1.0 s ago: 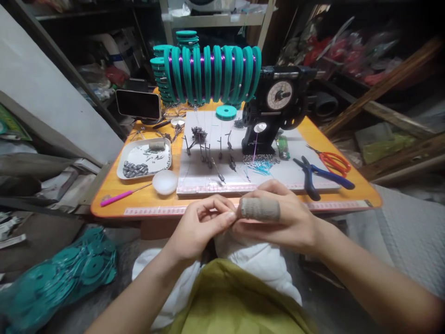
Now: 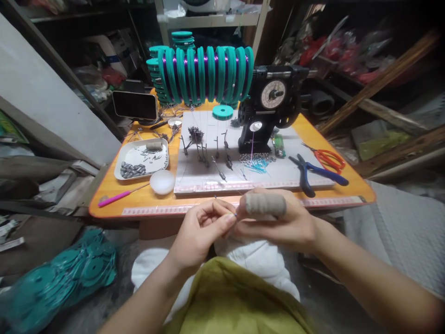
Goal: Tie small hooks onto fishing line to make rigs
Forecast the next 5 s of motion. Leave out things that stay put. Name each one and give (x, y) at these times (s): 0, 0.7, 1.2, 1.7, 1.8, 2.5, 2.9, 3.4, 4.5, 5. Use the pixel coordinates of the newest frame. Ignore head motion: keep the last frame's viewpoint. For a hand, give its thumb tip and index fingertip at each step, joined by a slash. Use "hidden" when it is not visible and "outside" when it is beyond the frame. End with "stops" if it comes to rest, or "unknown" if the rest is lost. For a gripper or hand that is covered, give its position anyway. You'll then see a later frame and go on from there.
left hand: (239, 216)/(231, 229) (232, 216)/(227, 227) (228, 222)/(237, 224) (236, 216)/(230, 226) (237, 217)/(232, 228) (239, 217)/(232, 230) (231, 223)/(239, 225) (232, 217)/(228, 228) (235, 218)/(228, 233) (229, 222)/(239, 225)
right hand: (236, 231)/(235, 219) (237, 214)/(232, 208) (234, 199)/(229, 206) (237, 231)/(234, 220) (237, 232)/(233, 221) (238, 232)/(238, 222) (234, 199)/(230, 205) (236, 228)/(233, 225) unknown

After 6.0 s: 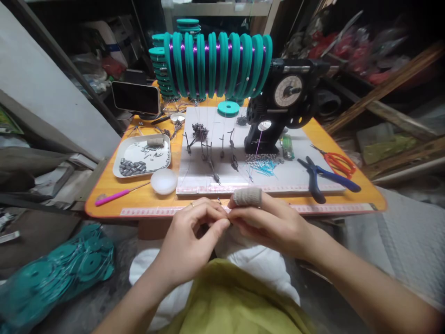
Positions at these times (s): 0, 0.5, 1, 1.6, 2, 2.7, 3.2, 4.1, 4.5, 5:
fishing line with small metal swivel: (228, 216) (231, 214) (232, 210) (231, 209) (231, 207) (232, 210) (228, 211) (242, 224) (229, 236) (198, 237)
left hand: (228, 219)/(229, 228) (218, 215)/(223, 216) (232, 209)/(232, 210) (229, 214)/(235, 214) (229, 213)/(233, 211) (228, 210)/(231, 208) (213, 221)/(223, 214) (232, 221)/(233, 226) (227, 225)/(226, 230) (188, 226)/(186, 229)
right hand: (237, 221)/(229, 217) (241, 211)/(238, 210) (239, 210)/(237, 207) (237, 209)/(235, 206) (237, 209)/(235, 206) (231, 215)/(228, 205) (236, 214)/(230, 207) unknown

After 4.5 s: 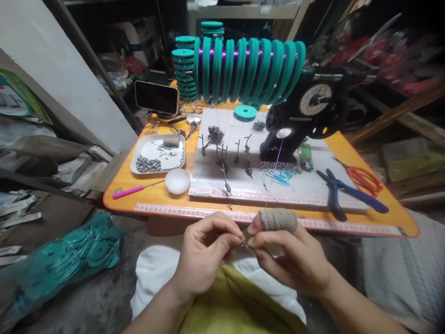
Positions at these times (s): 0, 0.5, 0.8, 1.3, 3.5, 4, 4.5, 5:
pink-handled needle tool: (131, 190) (131, 190) (131, 189) (205, 237) hidden (208, 280) (194, 277) (191, 268)
blue-handled pliers: (343, 192) (343, 192) (343, 192) (343, 192) (341, 191) (344, 253) (252, 282) (236, 292)
fishing line with small metal swivel: (244, 245) (212, 243) (209, 235) (227, 228) hidden (208, 237) (196, 242) (199, 246)
left hand: (242, 234)/(241, 239) (202, 230)/(202, 233) (144, 194)/(146, 187) (190, 236)/(199, 219) unknown
right hand: (257, 241)/(251, 246) (226, 247)/(219, 248) (221, 236)/(213, 236) (231, 232)/(228, 229) (331, 195)/(348, 178) (396, 263)/(321, 216) (245, 294)/(231, 253) (230, 298)/(218, 262)

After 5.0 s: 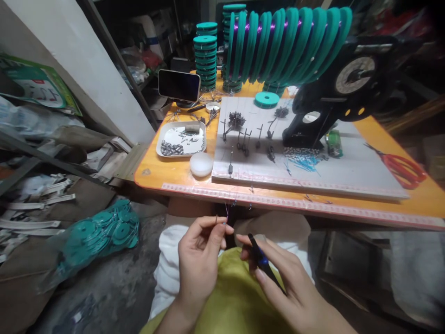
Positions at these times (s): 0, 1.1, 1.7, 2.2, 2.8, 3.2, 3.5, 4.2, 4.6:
pink-handled needle tool: (220, 238) (220, 242) (223, 256) (230, 264) (230, 234) hidden hidden hidden (230, 199)
blue-handled pliers: (263, 262) (250, 248) (248, 244) (242, 243) (366, 174) (373, 178) stops
fishing line with small metal swivel: (227, 219) (231, 223) (230, 224) (224, 223) (241, 226) (237, 210) (246, 205) (254, 193) (249, 194)
left hand: (223, 221)/(225, 221) (217, 223)/(225, 230) (216, 215)/(219, 239) (208, 221)/(212, 241) (231, 225)/(233, 248) (221, 205)/(229, 230) (249, 212)/(250, 230) (238, 178)/(243, 207) (230, 168)/(234, 201)
right hand: (255, 269)/(242, 237) (240, 265)/(241, 267) (249, 258)/(239, 257) (236, 267)/(237, 261) (354, 173)/(366, 149) (263, 200)/(232, 174) (252, 208)/(237, 165) (250, 227)/(240, 167) (289, 171)/(272, 186)

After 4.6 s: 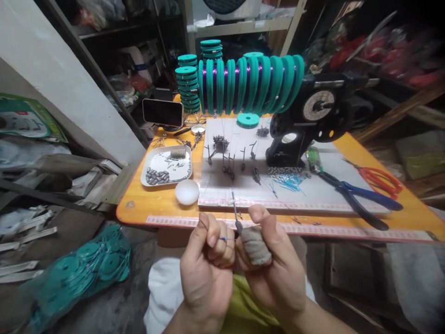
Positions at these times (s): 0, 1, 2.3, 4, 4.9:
pink-handled needle tool: (210, 247) hidden (215, 307) hidden (136, 195)
red-handled scissors: (377, 178) (382, 170) (252, 305) (382, 180) (382, 180)
fishing line with small metal swivel: (229, 238) (230, 272) (225, 266) (225, 233) (226, 238)
left hand: (209, 211)/(215, 247) (245, 306)/(227, 286) (217, 269)/(220, 274) outside (154, 196)/(157, 188)
right hand: (267, 210)/(254, 224) (386, 177)/(394, 162) (249, 308)/(237, 281) unknown

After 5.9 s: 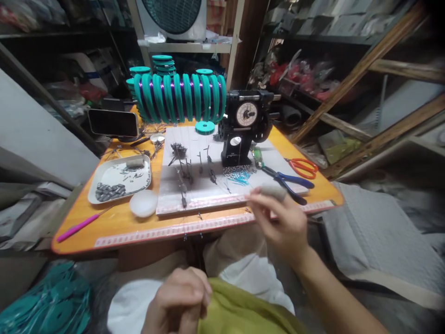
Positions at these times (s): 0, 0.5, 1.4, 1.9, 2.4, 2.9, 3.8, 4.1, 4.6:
fishing line with small metal swivel: (188, 262) (189, 258) (205, 252) (200, 255) (200, 257) (205, 256) (206, 250) (202, 250) (200, 251)
tiny light-blue tube: hidden (240, 179) (197, 258) (191, 262) (188, 265) (192, 264) (207, 254) (195, 257) (196, 257)
left hand: (195, 300)/(199, 300) (184, 270)/(187, 270) (190, 256)/(196, 261) (186, 261)/(191, 266) (188, 259)/(194, 262) (189, 261)/(196, 266) (197, 257)/(200, 266) (199, 263)/(190, 245) (187, 260)/(186, 262)
right hand: (253, 206)/(244, 198) (243, 177)/(241, 180) (209, 261)/(194, 259) (189, 267)/(187, 261) (197, 266)/(186, 265) (196, 263)/(192, 268) (207, 253)/(207, 253) (200, 257)/(199, 257) (205, 253)/(199, 252)

